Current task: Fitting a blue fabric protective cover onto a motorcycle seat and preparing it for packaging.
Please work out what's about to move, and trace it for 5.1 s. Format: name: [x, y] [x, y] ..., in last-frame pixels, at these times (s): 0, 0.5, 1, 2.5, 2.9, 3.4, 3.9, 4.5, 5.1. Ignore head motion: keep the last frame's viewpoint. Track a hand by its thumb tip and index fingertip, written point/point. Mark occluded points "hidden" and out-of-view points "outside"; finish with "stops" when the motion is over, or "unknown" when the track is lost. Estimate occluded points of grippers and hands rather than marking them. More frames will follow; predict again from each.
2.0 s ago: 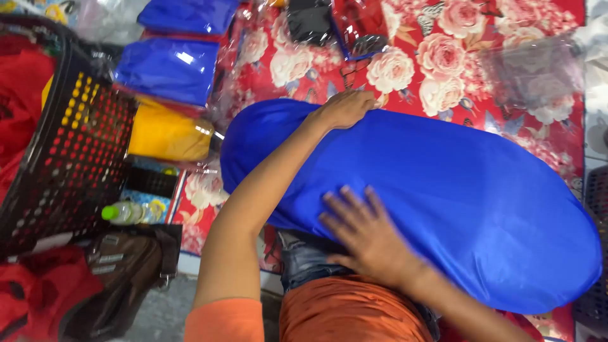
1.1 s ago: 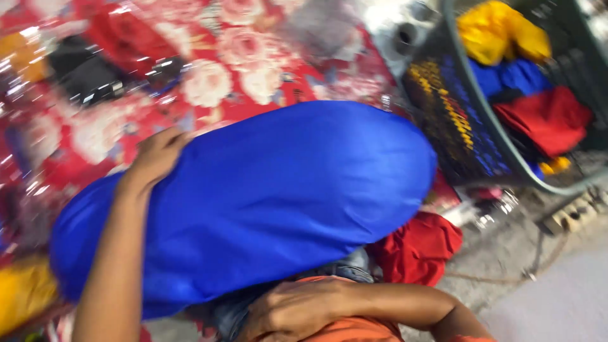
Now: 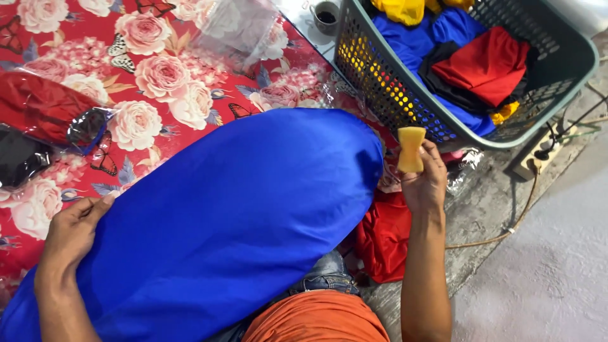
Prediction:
blue fabric seat cover: [209, 228] [204, 234] [201, 242] [198, 242] [193, 246] [196, 247] [195, 247] [200, 247] [208, 235]
small yellow sponge: [410, 149] [311, 175] [337, 170] [250, 131] [265, 107] [318, 114] [366, 120] [385, 147] [389, 159]
left hand: [110, 198]/[114, 206] [111, 199]/[114, 213] [109, 201]/[110, 218] [113, 196]/[115, 209] [110, 197]/[113, 207] [113, 196]/[116, 208] [115, 199]/[115, 213] [111, 199]/[118, 204] [115, 196]/[117, 203]
right hand: [420, 148]/[418, 140] [326, 181]/[320, 182] [350, 178]/[344, 177] [273, 131]/[252, 135] [283, 102]/[266, 103] [358, 111]/[352, 106] [372, 126]/[366, 120] [392, 156]/[388, 146] [388, 169]/[390, 168]

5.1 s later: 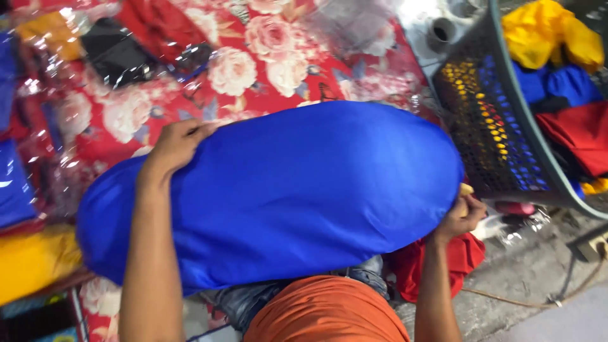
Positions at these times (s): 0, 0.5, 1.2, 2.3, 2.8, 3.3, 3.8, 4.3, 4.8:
small yellow sponge: [465, 191] [347, 125] [346, 103] [300, 175] [335, 196] [199, 235] [298, 258] [224, 272] [141, 288]
left hand: [216, 128]/[212, 135] [218, 126]/[213, 134] [215, 128]/[213, 126] [212, 127]/[209, 130] [210, 126]/[208, 129] [211, 126]/[210, 124] [208, 127]/[203, 128] [98, 190]/[88, 185] [134, 298]/[154, 293]
right hand: [460, 200]/[462, 199] [356, 150]/[359, 139] [345, 111]/[342, 110] [315, 190]/[299, 183] [339, 205]/[341, 197] [207, 233]/[207, 244] [310, 270]/[296, 260] [286, 291]/[278, 281] [157, 283]/[147, 286]

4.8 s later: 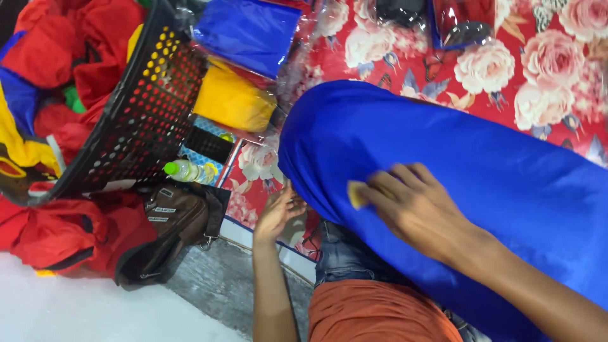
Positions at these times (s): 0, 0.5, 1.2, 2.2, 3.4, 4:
blue fabric seat cover: [470, 199] [445, 191] [443, 192] [427, 184] [445, 178] [457, 196]
small yellow sponge: [357, 194] [305, 176] [250, 157] hidden [274, 138] hidden
left hand: [291, 184]/[300, 191] [277, 185]/[283, 184] [279, 191]/[290, 190] [274, 190]/[281, 198] [307, 206]/[309, 193] [305, 209]/[311, 202]
right hand: [372, 200]/[362, 196] [299, 171]/[294, 174] [262, 154]/[259, 158] [274, 143]/[268, 141] [278, 136]/[275, 140] [273, 112]/[274, 110]

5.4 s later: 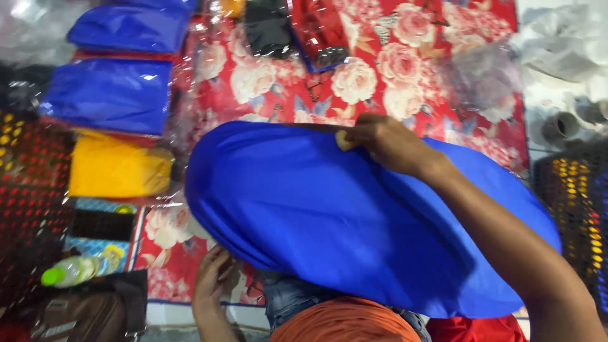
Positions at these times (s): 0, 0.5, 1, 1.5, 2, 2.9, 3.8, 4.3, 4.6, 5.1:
blue fabric seat cover: [371, 214] [361, 210] [375, 211] [385, 212] [385, 214] [424, 205] [409, 220] [394, 217] [385, 215] [392, 210]
small yellow sponge: [344, 140] [435, 152] [340, 258] [461, 214] [515, 181] hidden [435, 255] [447, 284] [454, 301] [465, 331]
left hand: [230, 251]/[232, 248] [229, 253]/[230, 249] [235, 257]/[243, 271] [235, 259]/[238, 278] [371, 321]/[373, 288] [408, 261]/[405, 258] [377, 329]/[381, 329] outside outside/[357, 336] [351, 335]/[368, 299]
right hand: [364, 136]/[350, 140] [467, 164]/[449, 151] [358, 267]/[347, 261] [464, 236]/[465, 223] [521, 184]/[519, 177] [426, 237]/[430, 242] [416, 267]/[418, 260] [293, 296]/[291, 300] [367, 296]/[370, 302] outside/[463, 334]

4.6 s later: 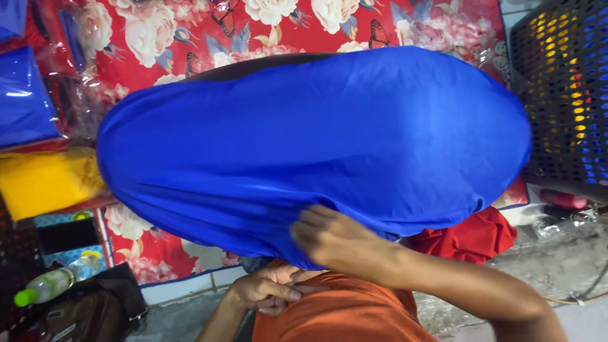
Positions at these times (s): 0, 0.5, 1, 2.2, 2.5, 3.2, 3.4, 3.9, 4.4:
blue fabric seat cover: [318, 152] [322, 146] [347, 144] [320, 141] [321, 142] [316, 158] [310, 155] [311, 152] [335, 145]
black motorcycle seat: [318, 152] [318, 152] [318, 152] hidden hidden hidden hidden hidden [353, 144]
small yellow sponge: [394, 227] [412, 252] [376, 121] [428, 84] [377, 69] [274, 55] [351, 47] [397, 52] [479, 73]
left hand: [296, 299]/[322, 276] [300, 283]/[315, 245] [248, 98]/[251, 100] [338, 31]/[311, 75] [309, 7]/[298, 41] [291, 39]/[288, 53] [294, 43]/[295, 52] [293, 44]/[295, 52] [297, 70]/[283, 71]
right hand: [304, 245]/[308, 249] [422, 264]/[411, 256] [394, 137]/[390, 122] [438, 98]/[441, 81] [391, 80]/[387, 62] [285, 53]/[278, 60] [360, 51]/[353, 55] [420, 61]/[403, 55] [504, 83]/[488, 72]

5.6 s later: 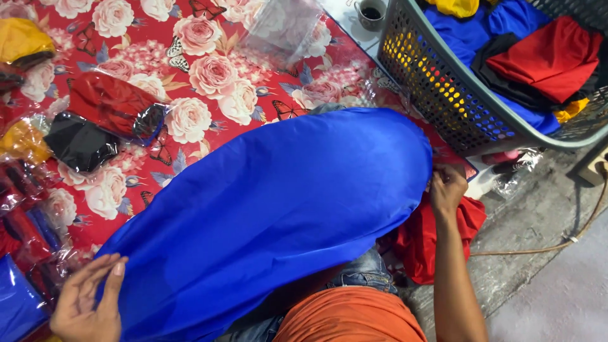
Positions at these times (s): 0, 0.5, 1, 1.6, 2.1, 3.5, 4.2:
blue fabric seat cover: [266, 219] [252, 232] [268, 225] [275, 220] [279, 213] [204, 262] [204, 241]
black motorcycle seat: [266, 228] [249, 243] [255, 248] [266, 237] [273, 228] stops
left hand: [122, 263]/[106, 260] [130, 311]/[128, 315] outside/[127, 340] outside outside outside outside
right hand: [439, 172]/[435, 164] [422, 188]/[428, 190] [406, 153]/[405, 149] [427, 149]/[416, 145] [437, 142]/[437, 157] [309, 239]/[319, 236] [338, 153]/[327, 152]

